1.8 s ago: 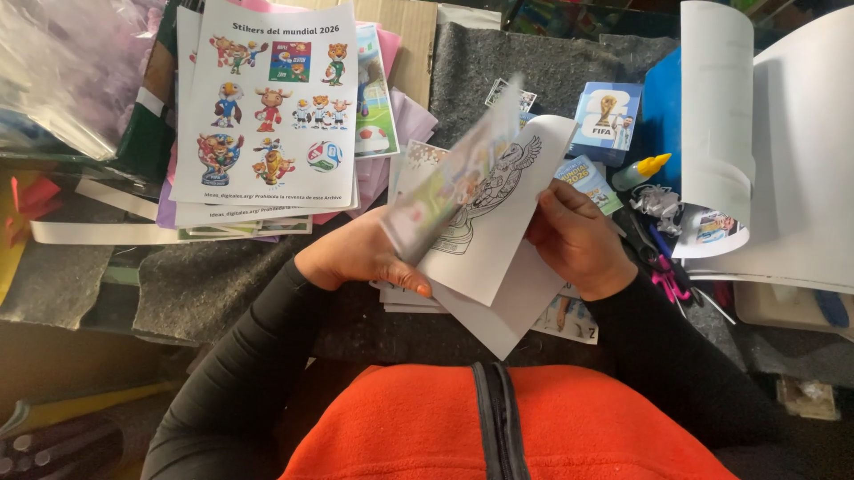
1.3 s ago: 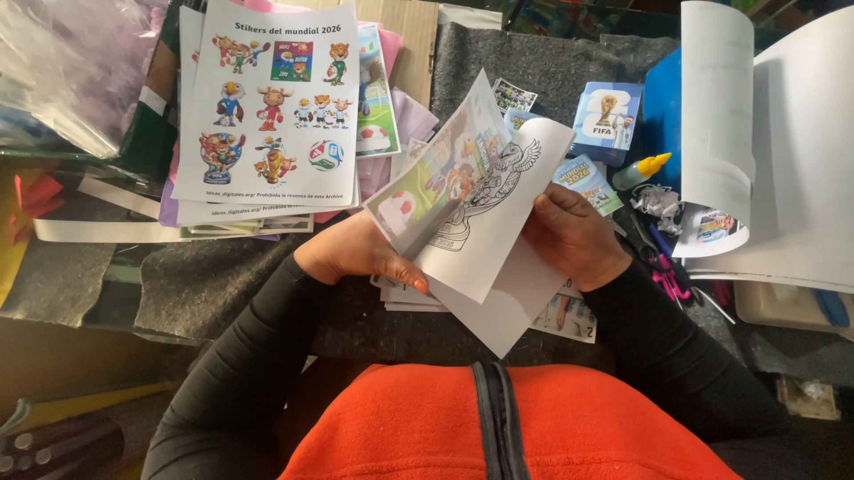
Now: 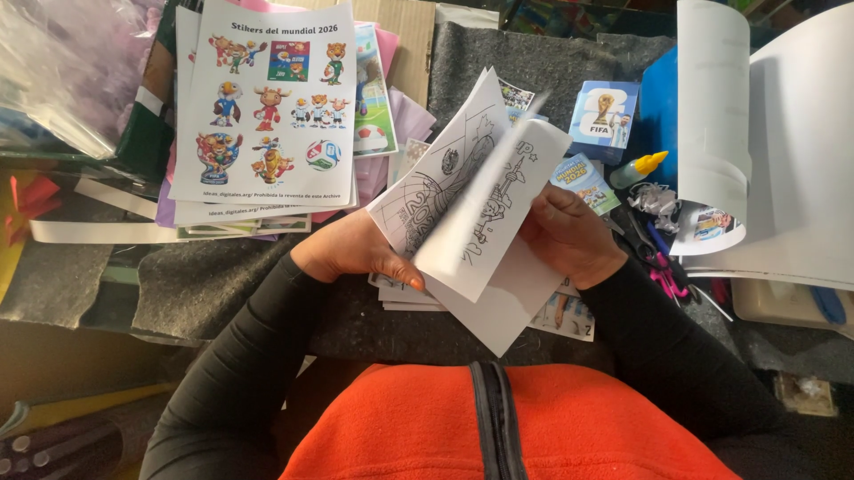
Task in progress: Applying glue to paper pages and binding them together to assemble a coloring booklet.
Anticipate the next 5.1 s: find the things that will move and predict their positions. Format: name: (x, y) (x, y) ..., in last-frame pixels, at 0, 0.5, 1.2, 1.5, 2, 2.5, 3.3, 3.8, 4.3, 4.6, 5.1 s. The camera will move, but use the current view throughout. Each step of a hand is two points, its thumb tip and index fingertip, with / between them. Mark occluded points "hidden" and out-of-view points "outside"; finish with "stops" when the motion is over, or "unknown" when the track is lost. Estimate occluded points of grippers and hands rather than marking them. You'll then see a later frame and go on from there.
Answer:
coloring booklet: (474, 220) (476, 221) (488, 230) (504, 227) (505, 230) (498, 234) (472, 218) stops
left hand: (421, 288)/(446, 202) (419, 285)/(439, 225) (424, 283)/(464, 221) (434, 304)/(470, 231) (430, 303)/(474, 230) (411, 289)/(452, 206) (358, 211)/(409, 177) (357, 217)/(413, 182) (359, 225)/(415, 188) (362, 227)/(411, 188) (365, 237)/(413, 185)
right hand: (538, 202)/(512, 191) (542, 204)/(520, 211) (549, 204)/(502, 219) (580, 216)/(517, 200) (568, 206)/(521, 183) (559, 212)/(514, 183) (563, 218)/(509, 185) (566, 221)/(506, 184) (571, 221)/(511, 186) stops

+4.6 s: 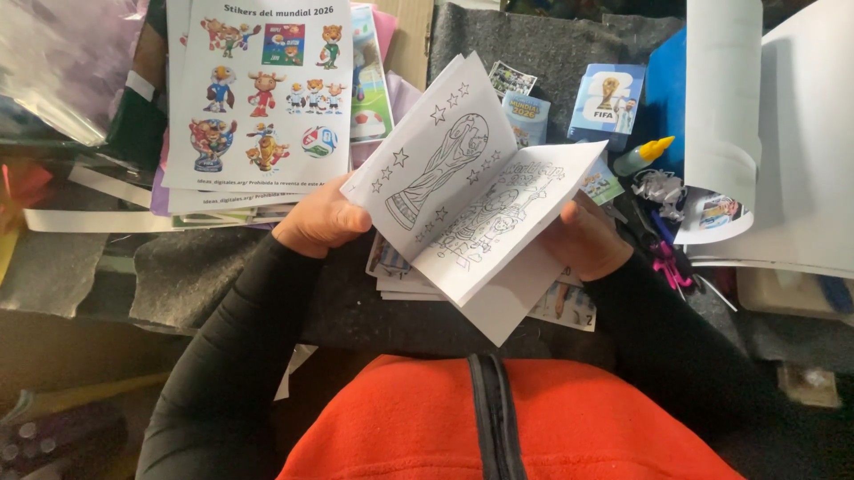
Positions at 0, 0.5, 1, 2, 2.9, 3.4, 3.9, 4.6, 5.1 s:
coloring booklet: (470, 207) (468, 207) (466, 205) (523, 241) (528, 245) (521, 247) (515, 245) (514, 244) (514, 236)
left hand: (360, 218)/(410, 177) (363, 228)/(412, 173) (364, 239)/(411, 186) (437, 268)/(493, 215) (442, 291)/(502, 241) (497, 258)/(509, 213) (522, 252)/(532, 181) (524, 258)/(529, 178) (516, 264)/(519, 190)
right hand: (575, 205)/(517, 175) (577, 206)/(513, 172) (558, 209)/(490, 207) (564, 180)/(544, 157) (560, 197)/(551, 179) (556, 192)/(548, 177) (549, 191)/(547, 170) (549, 189)/(547, 151) (540, 186)/(517, 148)

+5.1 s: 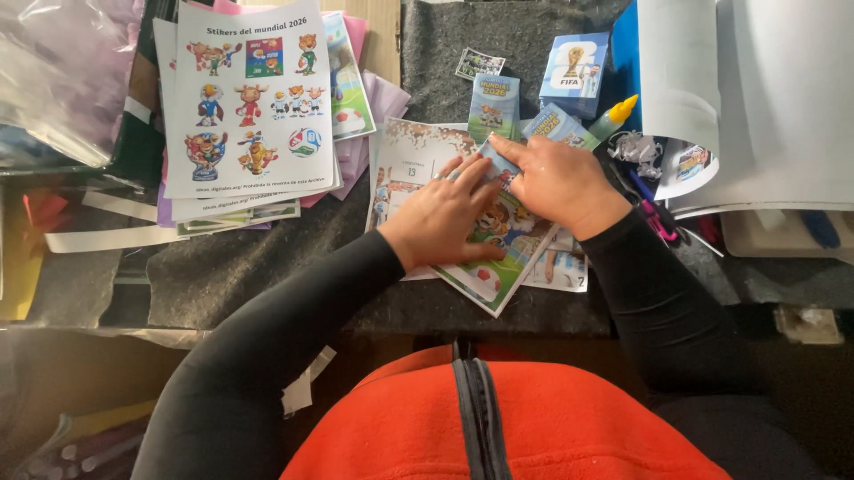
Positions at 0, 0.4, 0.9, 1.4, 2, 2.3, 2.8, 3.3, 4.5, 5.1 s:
coloring booklet: (496, 229) (490, 226) (484, 227) (485, 226) (490, 226) (497, 226) (493, 217) (459, 175) (503, 172) (500, 171)
left hand: (500, 259)/(496, 182) (457, 298)/(449, 219) (418, 325)/(409, 257) (414, 313)/(405, 265) (434, 308)/(431, 224) (435, 304)/(425, 211) (422, 253)/(426, 209) (398, 203)/(412, 204) (452, 195)/(459, 170) (456, 182)/(462, 161)
right hand: (519, 174)/(492, 138) (512, 176)/(490, 134) (515, 173)/(488, 135) (514, 178)/(489, 139) (525, 175)/(514, 129) (535, 159)/(515, 134) (550, 125)/(521, 117) (545, 152)/(538, 132) (566, 174)/(554, 151) (590, 159)/(568, 147)

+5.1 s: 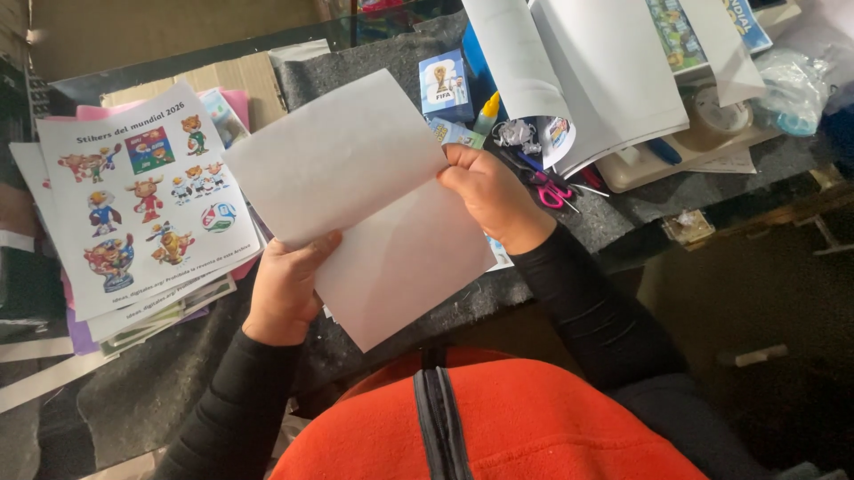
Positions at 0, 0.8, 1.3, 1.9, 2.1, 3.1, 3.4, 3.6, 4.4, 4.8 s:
coloring booklet: (371, 211) (355, 206) (364, 205) (366, 210) (366, 210) (361, 211) (364, 214) (367, 213) (430, 259) (430, 257)
left hand: (334, 233)/(336, 212) (325, 228)/(327, 213) (301, 215)/(300, 200) (297, 220)/(295, 203) (301, 220)/(298, 204) (294, 219)/(293, 206) (246, 217)/(282, 238) (246, 219)/(287, 231) (394, 324)/(396, 270) (397, 329)/(391, 277)
right hand: (442, 178)/(421, 173) (434, 198)/(424, 183) (435, 204)/(429, 180) (434, 208)/(434, 176) (436, 211)/(435, 177) (437, 218)/(438, 187) (443, 218)/(444, 191) (441, 229)/(441, 207) (478, 202)/(475, 184) (478, 233)/(479, 209)

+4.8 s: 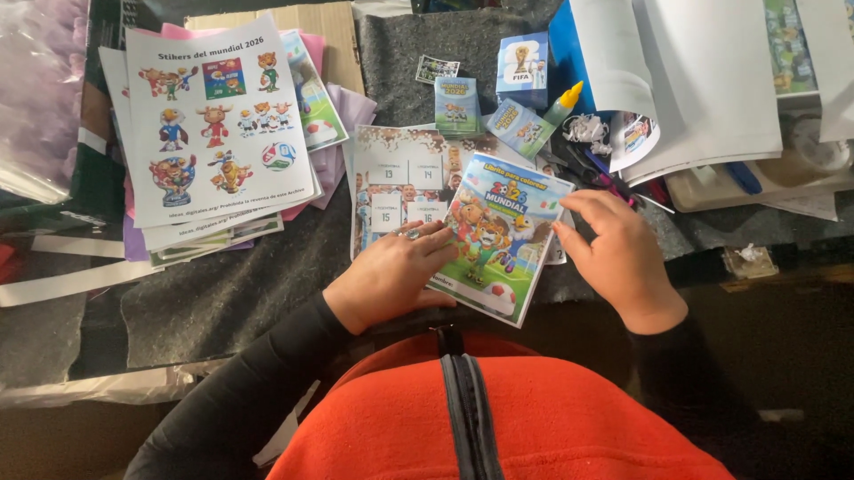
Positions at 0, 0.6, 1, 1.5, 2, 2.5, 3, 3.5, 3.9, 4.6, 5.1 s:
coloring booklet: (500, 240) (487, 245) (478, 253) (482, 252) (475, 253) (475, 251) (471, 248) (469, 248) (467, 251) (460, 240) (425, 226)
left hand: (449, 303)/(454, 250) (433, 302)/(428, 273) (399, 296)/(415, 290) (396, 303)/(401, 292) (389, 311)/(394, 300) (381, 321)/(389, 303) (416, 319)/(422, 287) (413, 312)/(418, 283) (412, 313)/(419, 282) (423, 335)/(413, 233) (365, 239)/(383, 234)
right hand: (558, 227)/(566, 203) (435, 215)/(441, 205) (461, 181)/(463, 174) (418, 247)/(419, 238) (453, 177)/(456, 170) (460, 163)/(463, 161) (477, 166)/(479, 161) (542, 200)/(538, 195) (533, 202)/(542, 196) (507, 160)/(499, 186) (470, 185)/(468, 176)

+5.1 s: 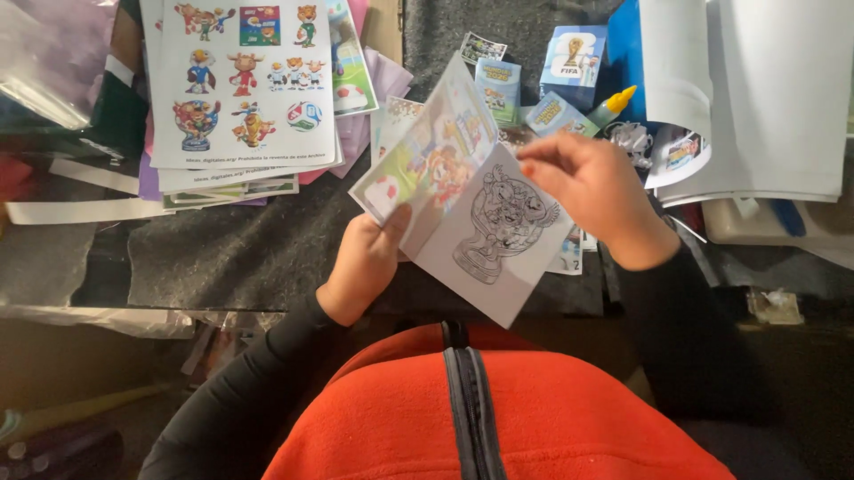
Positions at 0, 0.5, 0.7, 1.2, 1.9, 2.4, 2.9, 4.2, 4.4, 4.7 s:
coloring booklet: (467, 207) (438, 185) (438, 183) (431, 188) (436, 193) (440, 203) (437, 206) (445, 223) stops
glue bottle with yellow cap: (610, 109) (610, 109) (610, 109) (610, 109) (610, 109) (610, 109) (610, 109) (617, 112) (588, 135) (527, 160)
left hand: (405, 212)/(422, 209) (357, 197)/(380, 185) (357, 199)/(382, 191) (359, 202)/(388, 191) (346, 208)/(372, 197) (330, 224)/(339, 199) (448, 286)/(446, 250) (407, 307)/(408, 273) (400, 307)/(405, 280) (402, 305)/(417, 286)
right hand: (524, 170)/(521, 160) (521, 263)/(531, 229) (493, 270)/(499, 233) (424, 235)/(427, 216) (440, 225)/(443, 203) (507, 221)/(508, 199) (536, 186)/(558, 189) (604, 119)/(622, 110) (579, 139)/(595, 119) (540, 162)/(525, 150)

